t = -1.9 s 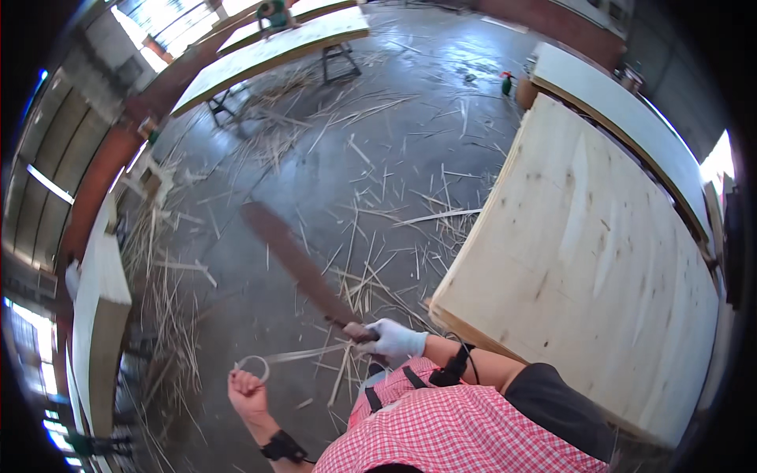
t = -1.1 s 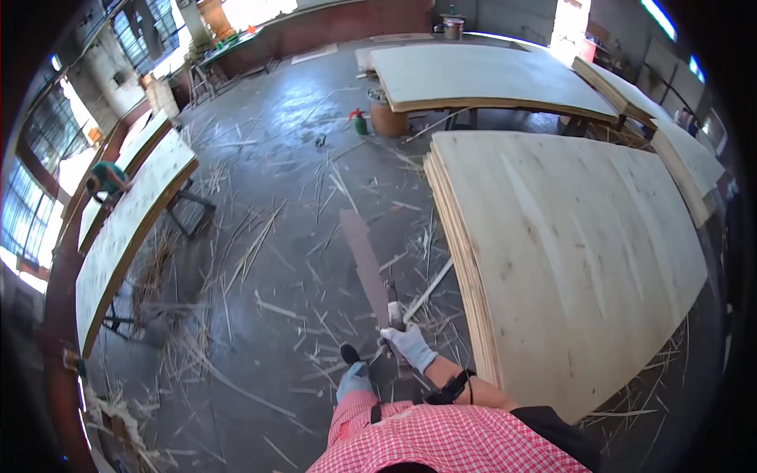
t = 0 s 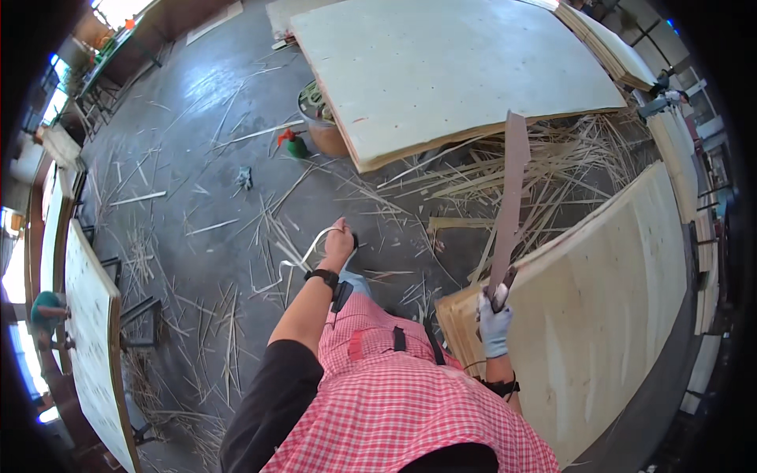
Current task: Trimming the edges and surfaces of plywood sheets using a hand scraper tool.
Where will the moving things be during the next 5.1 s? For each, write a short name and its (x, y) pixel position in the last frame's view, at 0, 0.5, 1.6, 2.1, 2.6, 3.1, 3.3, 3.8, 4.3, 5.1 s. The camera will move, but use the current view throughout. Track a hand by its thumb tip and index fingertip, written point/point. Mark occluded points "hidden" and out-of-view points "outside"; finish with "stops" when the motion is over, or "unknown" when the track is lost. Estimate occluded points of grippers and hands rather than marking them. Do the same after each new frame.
large pale plywood sheet: (447, 65) (417, 22) (532, 14) (585, 60) (601, 115) (625, 135) (626, 166) (622, 216) (608, 233) (578, 223)
bundle of thin veneer strips: (510, 203) (452, 119) (415, 14) (607, 64) (630, 263) (564, 242) (548, 260) hidden hidden (497, 265)
metal hand scraper: (500, 296) (452, 171) (417, 37) (620, 107) (603, 263) (485, 185) (473, 205) (419, 233) (432, 217) (447, 220)
thin roll of white tape: (324, 244) hidden (421, 55) (452, 114) (503, 100) (545, 91) (559, 89) hidden hidden hidden
left hand: (343, 228)/(342, 222) (363, 168)/(364, 169) (442, 56)/(443, 52) (469, 114)/(466, 119) (542, 77)/(538, 80) (566, 66)/(565, 76) (570, 103)/(565, 105) (560, 126)/(554, 126) (563, 129)/(558, 128) (563, 134)/(558, 134)
right hand: (482, 296)/(482, 296) (445, 169)/(451, 171) (415, 34)/(414, 35) (613, 99)/(615, 107) (609, 254)/(602, 273) (503, 193)/(491, 203) (490, 212)/(469, 214) (429, 236)/(415, 237) (435, 215)/(432, 220) (456, 219)/(444, 220)

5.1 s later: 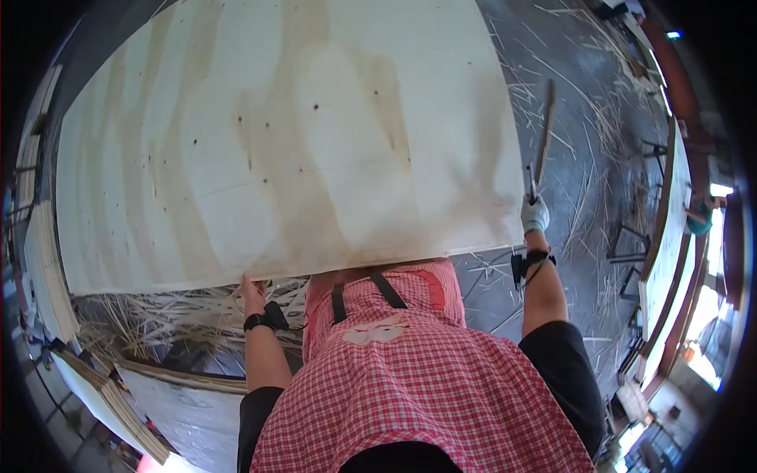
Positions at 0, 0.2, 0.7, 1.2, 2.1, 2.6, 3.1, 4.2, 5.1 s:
large pale plywood sheet: (284, 130) (244, 137) (178, 163) stops
bundle of thin veneer strips: (545, 136) (523, 134) (200, 179) (188, 182) stops
metal hand scraper: (532, 195) (492, 195) (233, 220) (241, 223) (169, 139) (180, 145) (167, 170) (155, 204) (167, 129)
thin roll of white tape: hidden hidden (192, 348) (145, 301) (116, 207) stops
left hand: (242, 270)/(252, 270) (251, 272)/(262, 269) (194, 332)/(202, 331) (148, 282)/(154, 280) (123, 191)/(121, 180) unknown
right hand: (524, 193)/(527, 196) (486, 186)/(483, 191) (234, 230)/(242, 223) (237, 233)/(248, 224) (164, 130)/(175, 121) (175, 147)/(186, 137) (168, 160)/(173, 150) (153, 212)/(157, 207) (164, 133)/(173, 133)

